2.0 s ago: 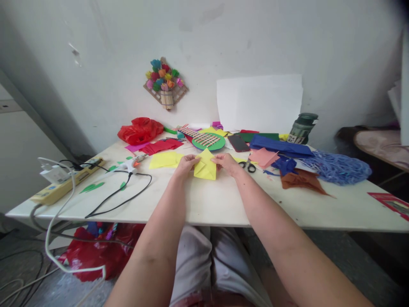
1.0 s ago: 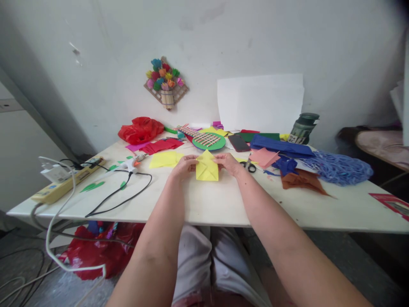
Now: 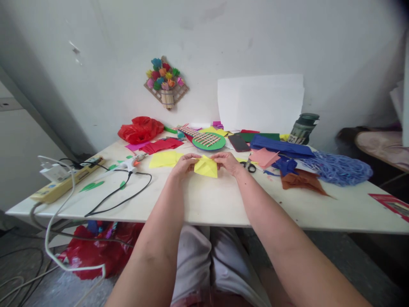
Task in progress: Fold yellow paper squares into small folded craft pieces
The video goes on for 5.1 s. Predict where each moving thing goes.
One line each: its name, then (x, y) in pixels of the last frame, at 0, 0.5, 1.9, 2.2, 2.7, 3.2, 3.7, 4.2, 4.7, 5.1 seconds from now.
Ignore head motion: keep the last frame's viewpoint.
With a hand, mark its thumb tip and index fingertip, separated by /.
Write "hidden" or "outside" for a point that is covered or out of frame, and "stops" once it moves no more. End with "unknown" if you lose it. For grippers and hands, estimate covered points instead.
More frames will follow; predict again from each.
right hand: (214, 161)/(210, 158) (210, 160)/(209, 158) (210, 160)/(211, 162) (210, 160)/(210, 161) (209, 160)/(209, 161) (209, 159)/(208, 163) stops

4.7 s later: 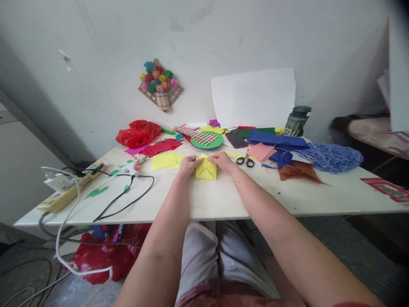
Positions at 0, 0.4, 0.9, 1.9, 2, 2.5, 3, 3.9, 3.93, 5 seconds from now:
folded yellow paper: (206, 168) (204, 167) (204, 163) (204, 161) (204, 161) (205, 161) (204, 161) (204, 161) (204, 161) (200, 158)
left hand: (204, 160)/(201, 163) (203, 160)/(202, 162) (203, 161)/(200, 158) (201, 162)/(202, 152) (202, 164)/(202, 154) (202, 165)/(204, 154) (202, 164)/(204, 157) stops
right hand: (207, 159)/(209, 162) (206, 158)/(207, 161) (211, 150)/(209, 159) (211, 154)/(212, 157) (211, 154)/(212, 157) (211, 154)/(212, 158) (208, 156)/(209, 153) (206, 161)/(207, 151) (206, 160)/(207, 151) (203, 163)/(203, 164)

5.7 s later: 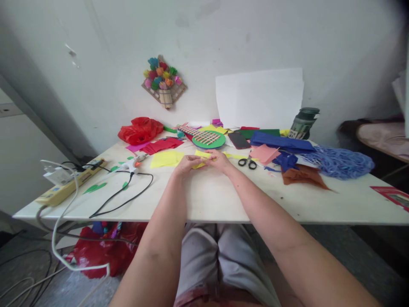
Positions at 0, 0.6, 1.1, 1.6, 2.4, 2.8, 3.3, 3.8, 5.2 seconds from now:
left hand: (203, 161)/(206, 160) (202, 158)/(204, 158) (204, 158)/(206, 158) (204, 157)/(195, 143) (201, 157)/(198, 159) (202, 157)/(201, 161) (203, 159)/(201, 162) (203, 159)/(203, 158) (202, 152)/(202, 156)
right hand: (205, 162)/(207, 163) (217, 146)/(215, 151) (207, 157)/(212, 160) (207, 158)/(213, 160) (208, 157)/(211, 159) (208, 157)/(212, 158) (208, 156)/(211, 158) (206, 158)/(210, 159) (203, 160)/(203, 162)

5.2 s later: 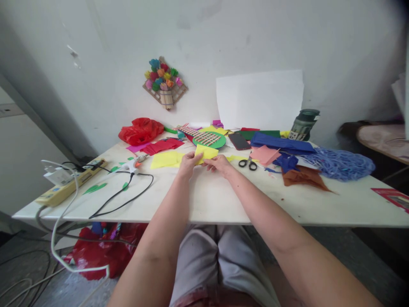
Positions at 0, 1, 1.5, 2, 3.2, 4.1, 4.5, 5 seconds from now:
folded yellow paper: (205, 153) (204, 154) (203, 156) (207, 162) stops
left hand: (203, 153)/(203, 156) (202, 155)/(202, 156) (201, 155)/(200, 156) (206, 163)/(205, 163) (206, 163)/(203, 159) (204, 162)/(203, 159) stops
right hand: (204, 160)/(203, 163) (204, 159)/(204, 164) (207, 157)/(207, 163) (209, 160)/(209, 159) (209, 162)/(210, 159) (212, 161)/(208, 158) (212, 157)/(209, 158) (208, 161)/(208, 159)

